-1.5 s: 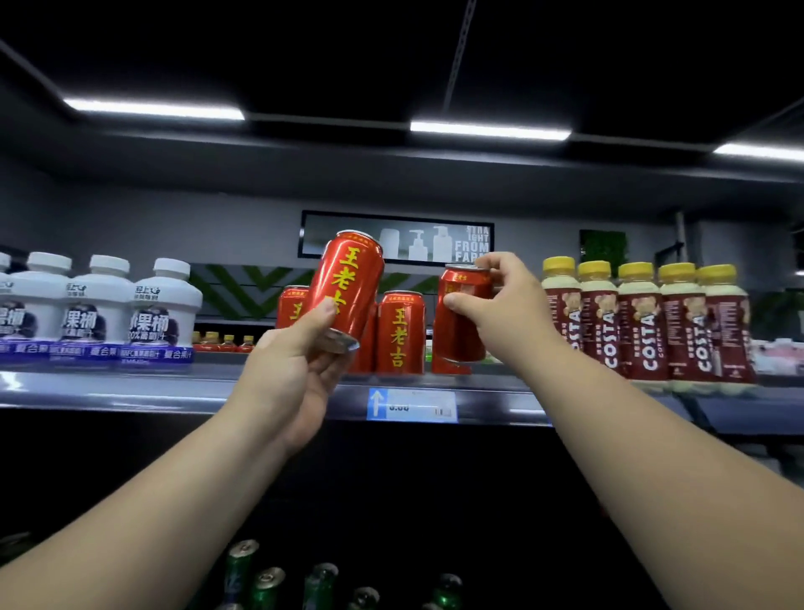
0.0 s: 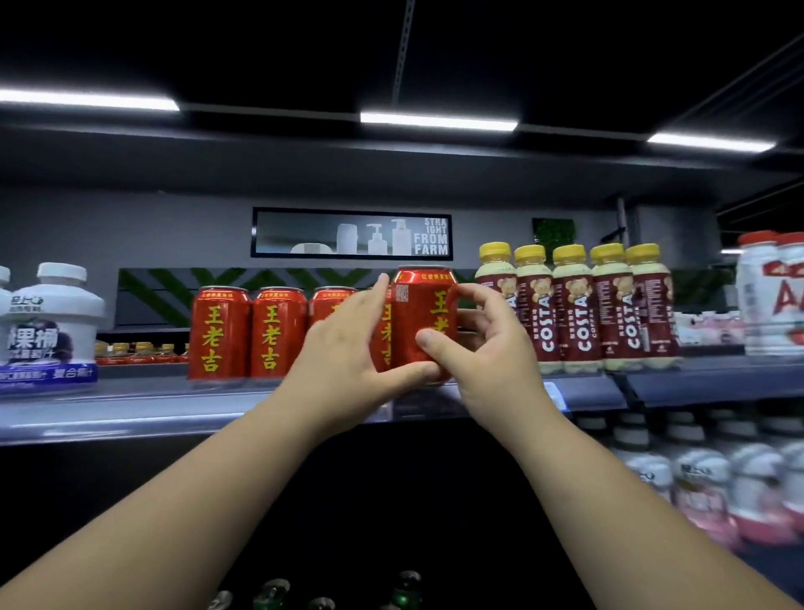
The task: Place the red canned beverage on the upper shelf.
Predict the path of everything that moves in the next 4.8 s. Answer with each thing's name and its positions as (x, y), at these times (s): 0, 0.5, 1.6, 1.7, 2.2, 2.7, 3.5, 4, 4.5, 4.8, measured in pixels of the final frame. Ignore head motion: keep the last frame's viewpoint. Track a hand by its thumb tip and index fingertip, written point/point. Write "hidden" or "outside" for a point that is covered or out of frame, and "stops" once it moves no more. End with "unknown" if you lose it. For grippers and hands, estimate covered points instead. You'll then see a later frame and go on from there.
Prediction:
red Wanglaoji can: (387, 330) (386, 330) (353, 331) stops
red Wanglaoji can: (423, 325) (442, 320) (410, 328) stops
left hand: (439, 359)/(391, 269) (393, 366)/(376, 307) (337, 391)/(326, 326) (323, 379)/(310, 315) (261, 359)/(241, 306) (246, 355)/(214, 286) (242, 360)/(212, 292) (202, 489)/(187, 383) outside outside
right hand: (422, 331)/(451, 286) (431, 320)/(460, 288) (403, 330)/(435, 303) (401, 330)/(432, 305) (377, 335)/(422, 284) (255, 344)/(292, 283) (267, 368)/(318, 308) (259, 469)/(313, 373) outside/(304, 609) outside

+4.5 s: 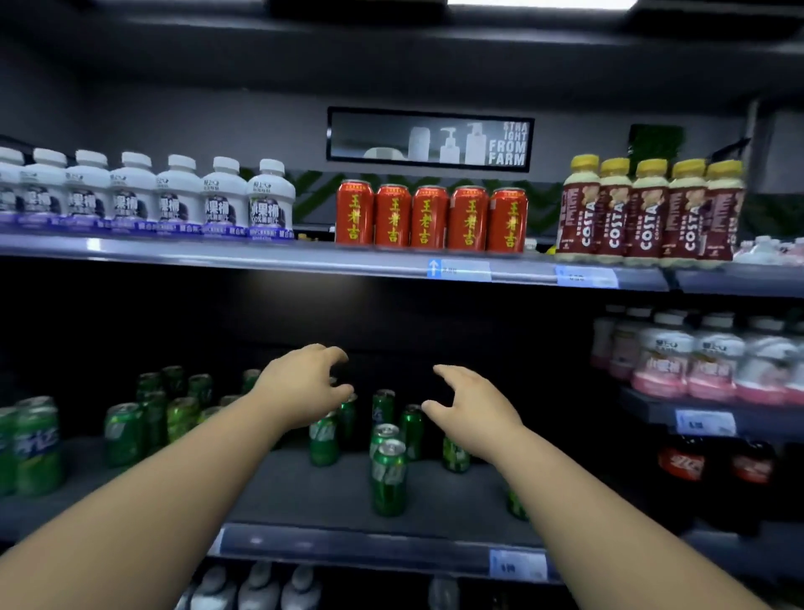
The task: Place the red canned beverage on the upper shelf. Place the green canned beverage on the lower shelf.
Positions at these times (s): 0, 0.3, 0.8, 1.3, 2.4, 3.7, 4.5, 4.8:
tall green Fanta can: (149, 390) (149, 390) (149, 390) (149, 390) (149, 390) (89, 413) (82, 423) (88, 423)
left hand: (354, 391)/(346, 360) (355, 498)/(345, 462) (262, 601)/(258, 552) outside (43, 398)/(50, 384) (25, 434)/(61, 376) (6, 448)/(51, 381) (3, 443)/(51, 380)
right hand: (424, 403)/(436, 364) (433, 499)/(438, 453) (337, 583)/(345, 519) outside/(18, 549) (100, 393)/(125, 379) (65, 407)/(83, 392) (61, 415)/(61, 398) (69, 419)/(67, 393)

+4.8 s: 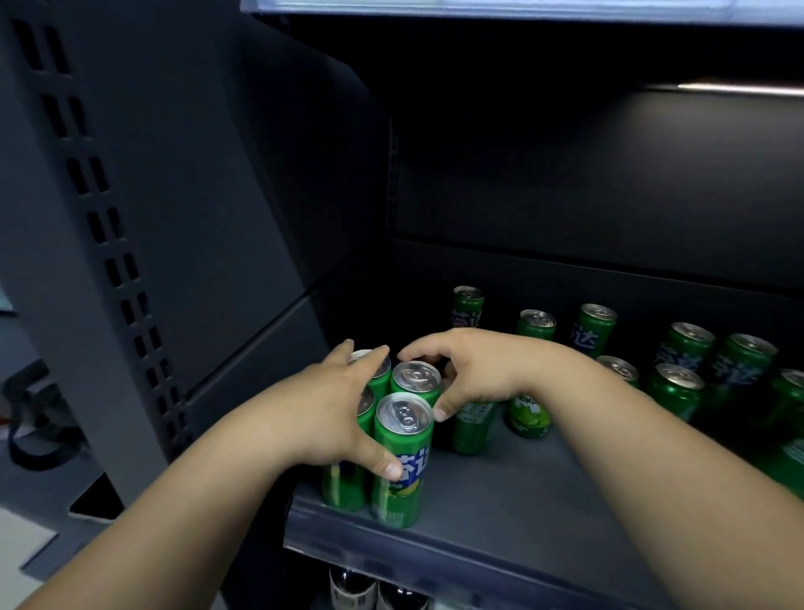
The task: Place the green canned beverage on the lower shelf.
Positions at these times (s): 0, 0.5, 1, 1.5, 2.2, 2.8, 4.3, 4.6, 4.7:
tall green Fanta can: (466, 309) (466, 309) (471, 314) (468, 318) (496, 281) (492, 442) (458, 473) stops
tall green Fanta can: (535, 328) (535, 328) (533, 333) (527, 337) (562, 293) (563, 442) (516, 474) stops
left hand: (398, 480)/(389, 338) (486, 362)/(476, 304) (474, 325)/(484, 299) (467, 322)/(484, 292) (505, 266)/(530, 221) (509, 429)/(538, 374) (512, 435)/(527, 388) (594, 382)/(600, 359) (619, 361)/(622, 341)
right hand: (438, 413)/(401, 357) (498, 358)/(491, 312) (543, 339)/(531, 306) (537, 337)/(518, 315) (575, 279)/(562, 220) (575, 431)/(544, 350) (561, 465)/(552, 379) (670, 411)/(664, 361) (700, 399)/(696, 349)

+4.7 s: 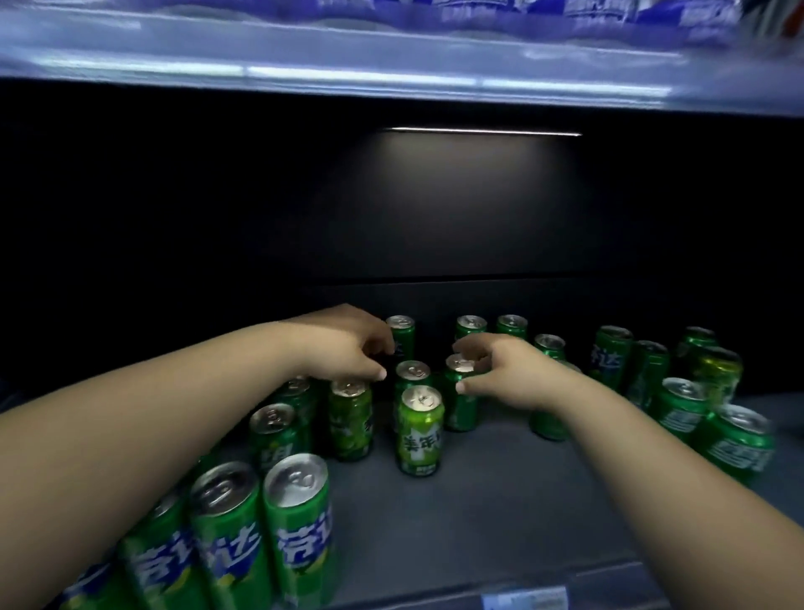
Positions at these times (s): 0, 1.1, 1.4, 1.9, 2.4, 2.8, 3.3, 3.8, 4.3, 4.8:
tall green Fanta can: (400, 340) (398, 332) (370, 309) (260, 398) (246, 446) (247, 445) (244, 459) (242, 453) stops
tall green Fanta can: (470, 332) (465, 325) (425, 306) (322, 400) (300, 434) (303, 431) (307, 437) (307, 441) (302, 457) (302, 457)
short green Sprite can: (275, 435) (275, 435) (275, 435) (275, 435) (275, 435) (275, 435) (275, 435) (275, 435) (260, 423) (246, 412)
left hand: (387, 372)/(393, 351) (392, 332)/(411, 303) (363, 296)/(384, 260) (258, 367)/(292, 322) (243, 459)/(279, 402) (241, 446)/(279, 403) (258, 440)/(273, 424) (249, 423)/(264, 420) (289, 414)/(260, 406) (270, 425)/(257, 409)
right hand: (456, 386)/(454, 343) (467, 323)/(444, 294) (430, 293)/(404, 247) (317, 383)/(284, 317) (298, 453)/(275, 390) (309, 446)/(275, 393) (309, 452)/(284, 410) (318, 439)/(293, 420) (305, 396)/(290, 361) (299, 411)/(276, 378)

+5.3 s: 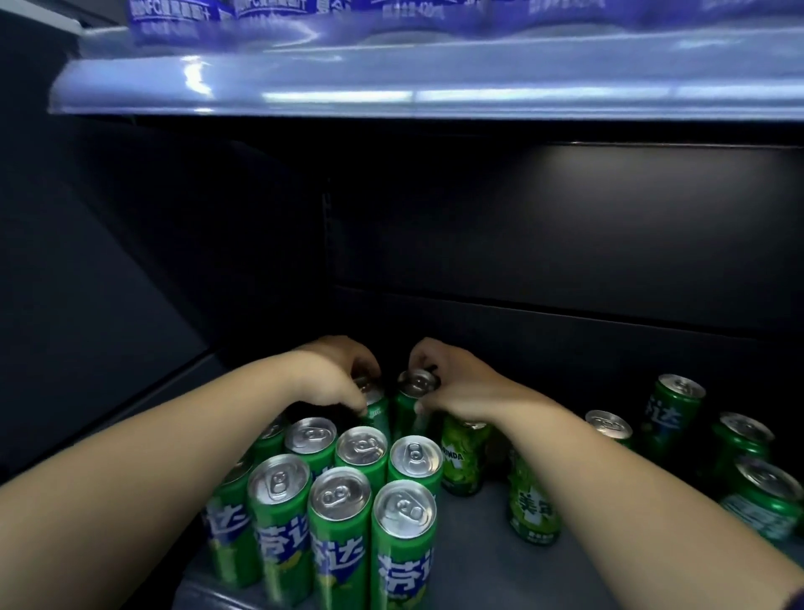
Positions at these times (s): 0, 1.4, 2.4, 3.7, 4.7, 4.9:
short green Sprite can: (369, 405) outside outside outside stops
short green Sprite can: (416, 401) outside outside stops
short green Sprite can: (537, 431) (537, 431) (537, 431) (537, 431) (548, 424) (552, 424)
short green Sprite can: (608, 429) (608, 429) (608, 429) (608, 429) (605, 461) (605, 461)
left hand: (364, 412)/(381, 376) outside/(721, 576) outside outside (572, 444)/(549, 413) (575, 441)/(560, 416)
right hand: (417, 412)/(413, 373) outside outside outside (615, 459)/(580, 400) (608, 459)/(582, 403)

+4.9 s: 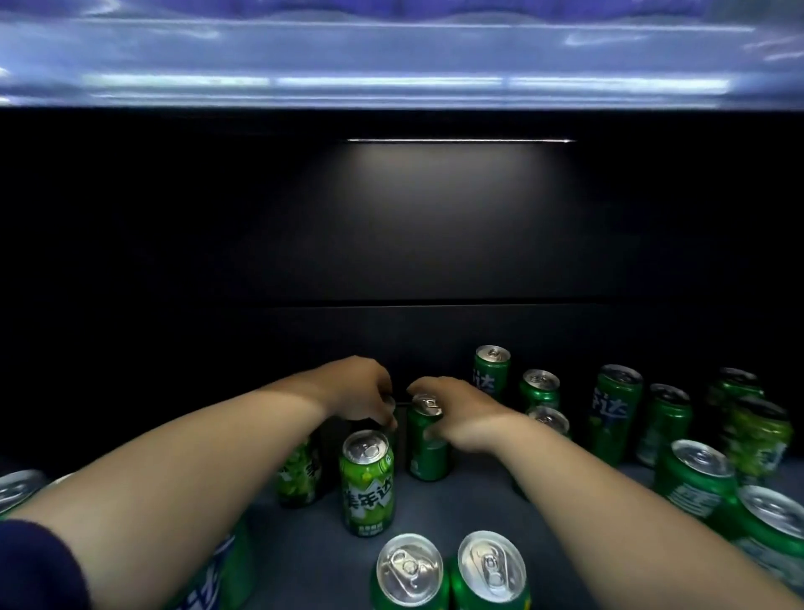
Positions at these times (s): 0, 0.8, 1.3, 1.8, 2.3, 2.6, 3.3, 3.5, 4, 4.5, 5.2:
short green Sprite can: (383, 413) (418, 499) (415, 505) (415, 510) (425, 531) hidden hidden hidden hidden (443, 525) hidden
short green Sprite can: (428, 438) (470, 492) (469, 500) (473, 506) (486, 512) hidden hidden hidden hidden (490, 508) hidden
short green Sprite can: (693, 479) (693, 479) (693, 479) (693, 479) (693, 479) (693, 479) (693, 479) (694, 498) (681, 500) (638, 520) (530, 547)
short green Sprite can: (765, 531) (765, 531) (765, 531) (765, 531) (765, 531) (765, 531) (765, 531) (773, 558) (795, 555) (746, 542) (609, 546)
left hand: (396, 426)/(388, 403) (395, 518)/(435, 465) (422, 510)/(424, 455) (404, 522)/(430, 476) (484, 502)/(483, 474) (586, 522)/(585, 490) (702, 504)/(696, 460) (713, 499)/(712, 455) (734, 517)/(729, 445) (678, 536)/(668, 464) (568, 556)/(551, 475)
right hand: (429, 435)/(408, 387) (454, 519)/(444, 446) (448, 492)/(439, 463) (446, 498)/(448, 488) (495, 506)/(484, 467) (612, 515)/(594, 461) (762, 547)/(766, 472) (769, 552)/(769, 497) outside/(783, 471) (748, 541)/(751, 494) (623, 553)/(584, 486)

